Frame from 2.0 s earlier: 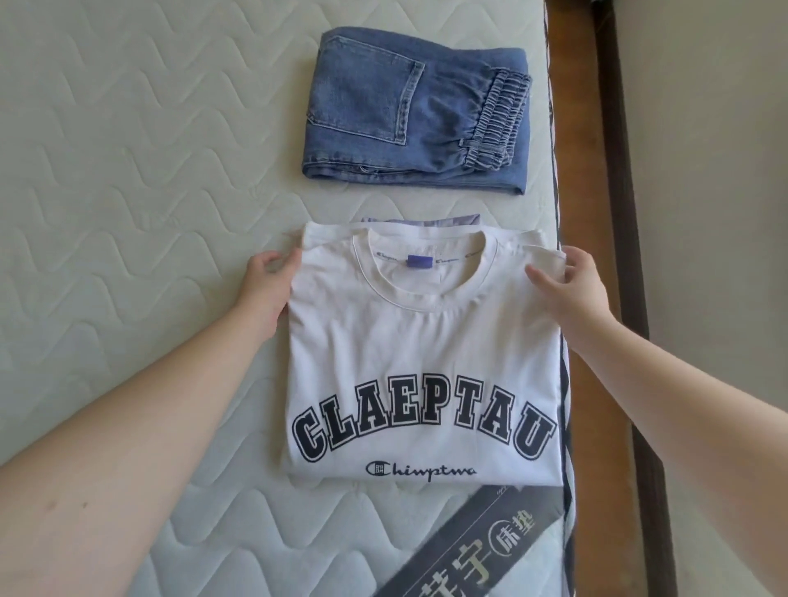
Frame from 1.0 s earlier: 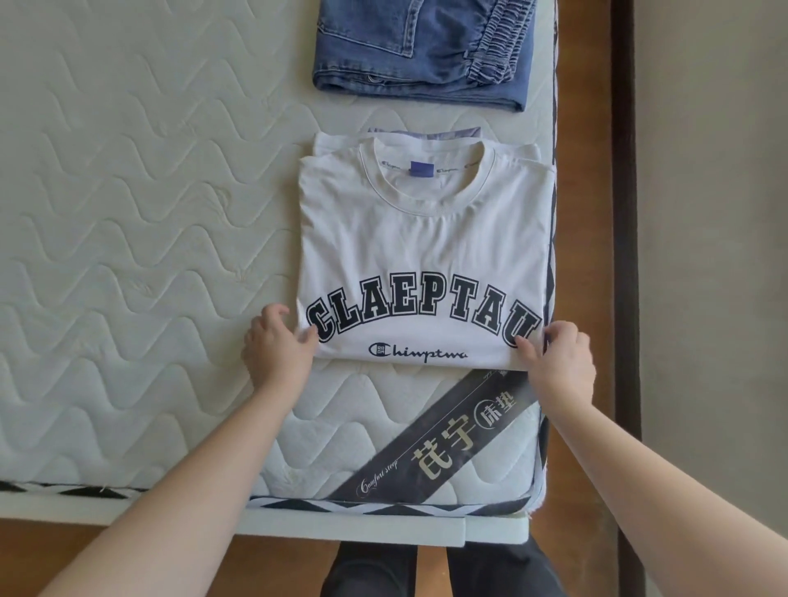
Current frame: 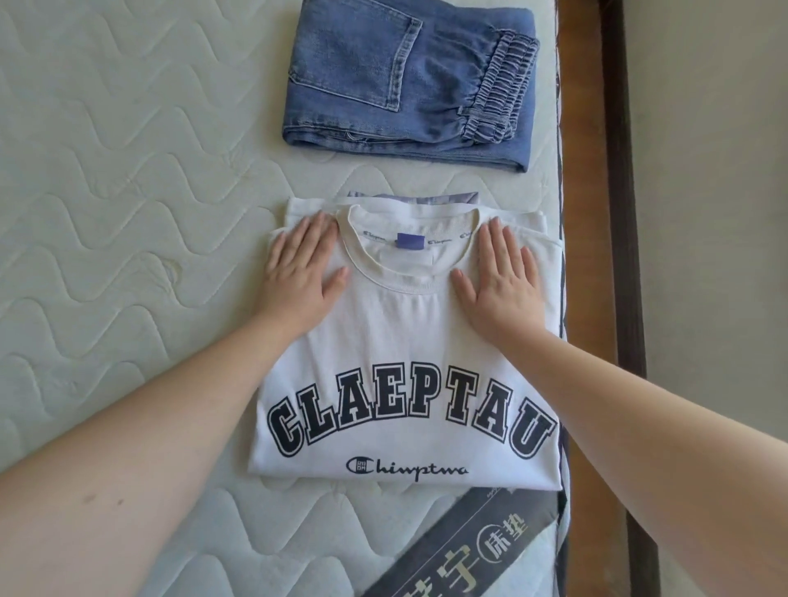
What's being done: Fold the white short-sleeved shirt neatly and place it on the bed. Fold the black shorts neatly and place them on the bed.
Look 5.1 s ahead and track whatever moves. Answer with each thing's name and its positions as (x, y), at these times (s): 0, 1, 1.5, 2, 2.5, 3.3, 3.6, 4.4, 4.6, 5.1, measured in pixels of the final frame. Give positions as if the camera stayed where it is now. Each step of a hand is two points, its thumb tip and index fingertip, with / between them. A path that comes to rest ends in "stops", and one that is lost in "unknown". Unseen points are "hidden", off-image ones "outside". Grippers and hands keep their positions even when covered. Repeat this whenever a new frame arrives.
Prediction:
left hand: (344, 270)/(326, 226) (369, 394)/(352, 348) (299, 481)/(268, 436) outside unknown
right hand: (459, 270)/(488, 226) (418, 396)/(444, 351) (492, 488)/(522, 437) outside unknown

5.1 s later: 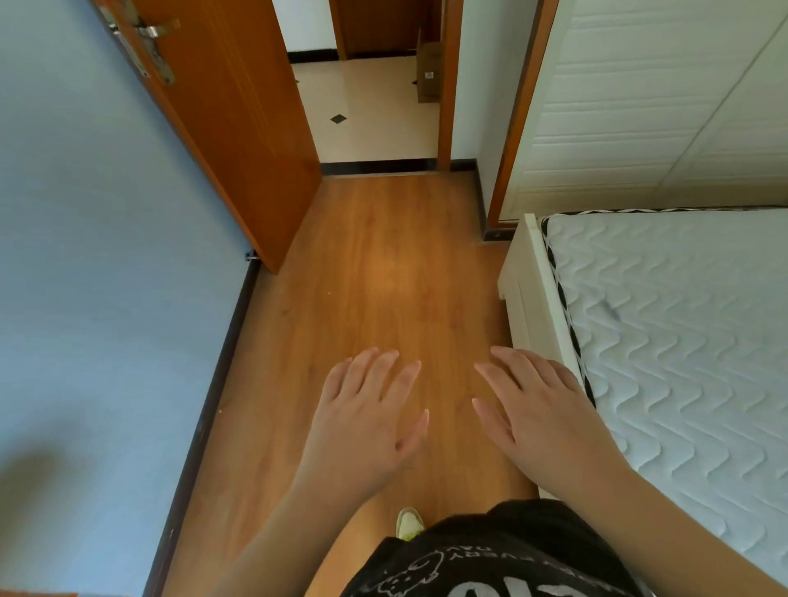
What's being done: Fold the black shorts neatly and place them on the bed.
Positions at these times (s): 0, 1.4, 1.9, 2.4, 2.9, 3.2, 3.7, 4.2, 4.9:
left hand: (423, 409)/(409, 368) (445, 86)/(449, 85) (520, 53)/(527, 55) (562, 34)/(573, 32) (602, 31)/(616, 29) (653, 28)/(665, 31) (751, 15)/(766, 16) outside outside
right hand: (482, 397)/(485, 370) (466, 102)/(471, 104) (525, 83)/(535, 77) (567, 60)/(578, 57) (611, 46)/(624, 46) (655, 44)/(668, 49) (757, 39)/(770, 46) outside outside

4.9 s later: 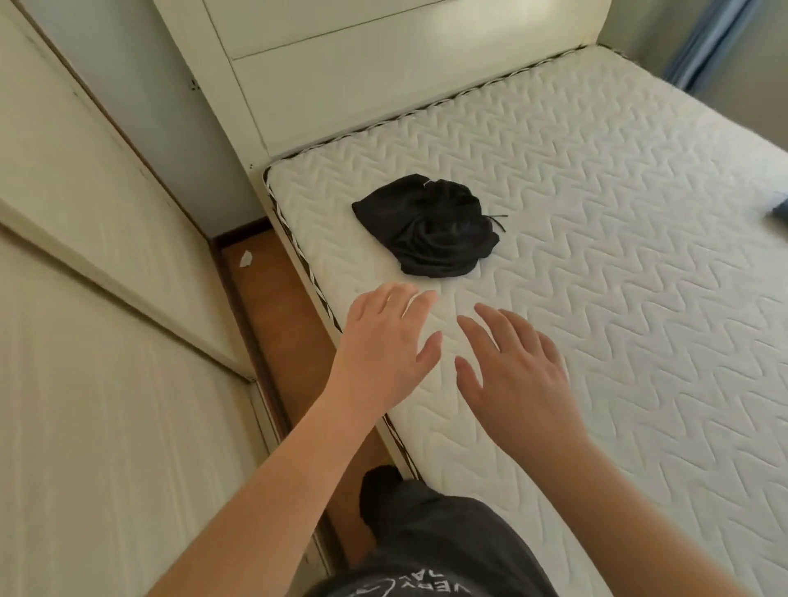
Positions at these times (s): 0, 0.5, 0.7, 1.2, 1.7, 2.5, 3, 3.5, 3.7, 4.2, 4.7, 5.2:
black shorts: (428, 225) (428, 225) (428, 225) (428, 225) (428, 225) (428, 225) (429, 227) (424, 213) (422, 205) (421, 193) (407, 129) (396, 80)
left hand: (435, 329)/(424, 295) (396, 228)/(393, 202) (392, 208)/(395, 187) (381, 155)/(393, 147) (401, 167)/(417, 157) (438, 214)/(454, 195) (433, 235)/(438, 233) (418, 229)/(427, 228) (397, 228)/(424, 212) (400, 173)/(401, 172) (405, 71)/(425, 75) (392, 16)/(402, 38)
right hand: (459, 361)/(469, 323) (422, 224)/(433, 199) (426, 209)/(438, 186) (417, 174)/(438, 159) (422, 191)/(439, 179) (450, 225)/(464, 207) (452, 247)/(459, 245) (430, 257)/(437, 242) (437, 243)/(453, 221) (473, 208)/(481, 208) (490, 157)/(503, 141) (481, 97)/(482, 88)

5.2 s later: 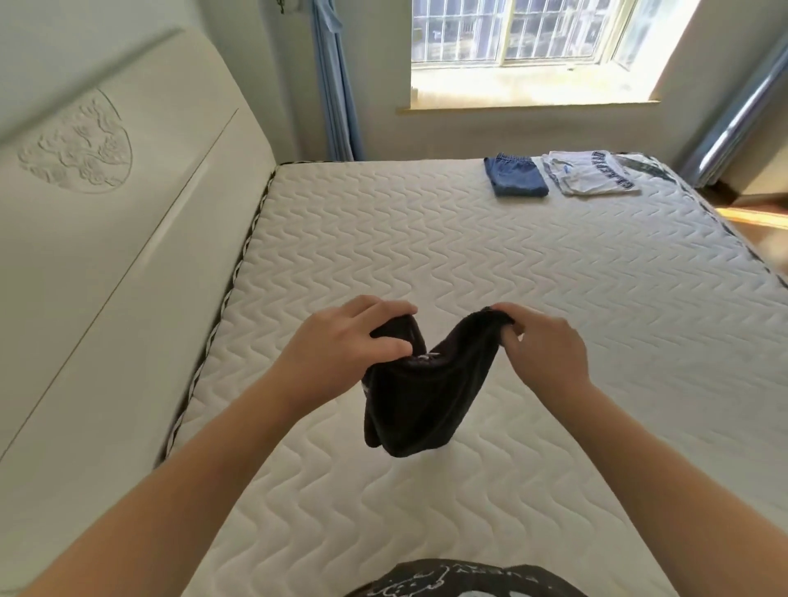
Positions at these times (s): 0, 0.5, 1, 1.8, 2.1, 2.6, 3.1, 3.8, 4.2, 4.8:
black shorts: (426, 386) (424, 389) (425, 394) (423, 411) (435, 404) (473, 414) (457, 407) (509, 373) (544, 376) (573, 439)
left hand: (378, 340)/(400, 347) (406, 359)/(424, 337) (429, 339)/(426, 323) (460, 355)/(453, 334) (450, 363)/(442, 335) (451, 365)/(449, 311) (489, 370)/(482, 346) (568, 307)/(542, 284) (491, 327)/(494, 289) (458, 441)/(453, 418)
right hand: (510, 321)/(490, 310) (462, 370)/(474, 301) (498, 340)/(454, 302) (506, 370)/(495, 367) (511, 386)/(532, 371) (512, 351)/(519, 293) (493, 353)/(526, 321) (577, 401)/(547, 408) (655, 377)/(630, 384) (712, 414)/(696, 403)

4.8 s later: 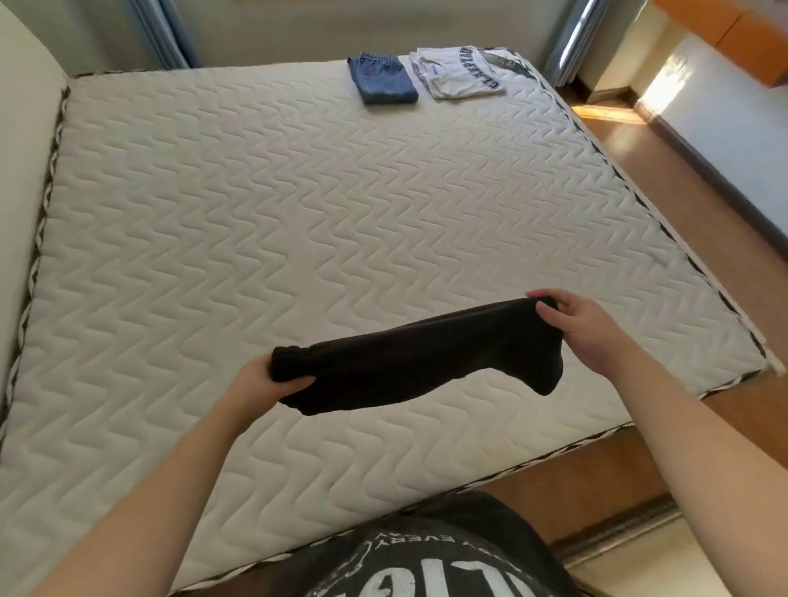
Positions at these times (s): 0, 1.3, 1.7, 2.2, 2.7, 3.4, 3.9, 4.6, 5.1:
black shorts: (419, 357) (325, 391) (335, 387) (347, 383) (347, 376) (349, 374) (350, 373) (348, 385) (331, 395)
left hand: (312, 383)/(306, 362) (218, 424)/(193, 426) (296, 356)/(292, 347) (336, 325)/(333, 320) (333, 326)/(333, 321) (333, 319)/(332, 319) (330, 311)/(322, 309) (321, 341)/(316, 336) (326, 374)/(331, 353)
right hand: (534, 306)/(522, 298) (325, 315)/(323, 309) (395, 315)/(400, 318) (398, 327)/(397, 332) (387, 312)/(382, 310) (394, 314)/(399, 310) (398, 310)/(399, 309) (382, 325)/(375, 311) (413, 337)/(388, 328)

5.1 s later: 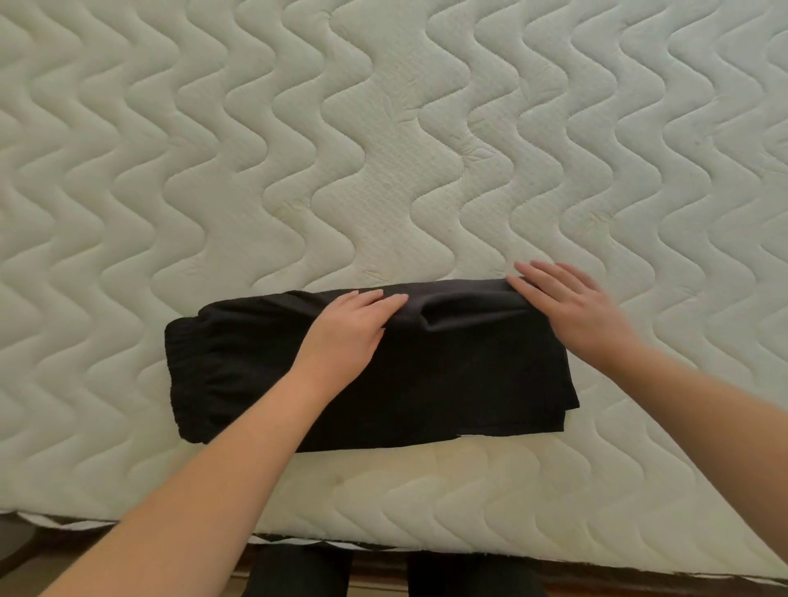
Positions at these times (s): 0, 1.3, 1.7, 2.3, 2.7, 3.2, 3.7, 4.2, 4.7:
black shorts: (376, 367) (366, 365) (363, 366) (382, 352) (380, 350) (367, 352) (422, 385) (416, 391) (344, 359)
left hand: (378, 325)/(398, 291) (422, 331)/(404, 289) (529, 360)/(540, 347) (557, 380)/(562, 374) (564, 370)/(563, 361) (530, 325)/(542, 291) (560, 319)/(566, 302) (557, 325)/(567, 316) (305, 298)/(331, 305)
right hand: (555, 307)/(516, 274) (531, 319)/(556, 284) (581, 397)/(574, 392) (575, 405)/(582, 407) (586, 401)/(572, 396) (564, 412)/(568, 418) (578, 402)/(583, 409) (590, 428)/(586, 411) (319, 419)/(321, 395)

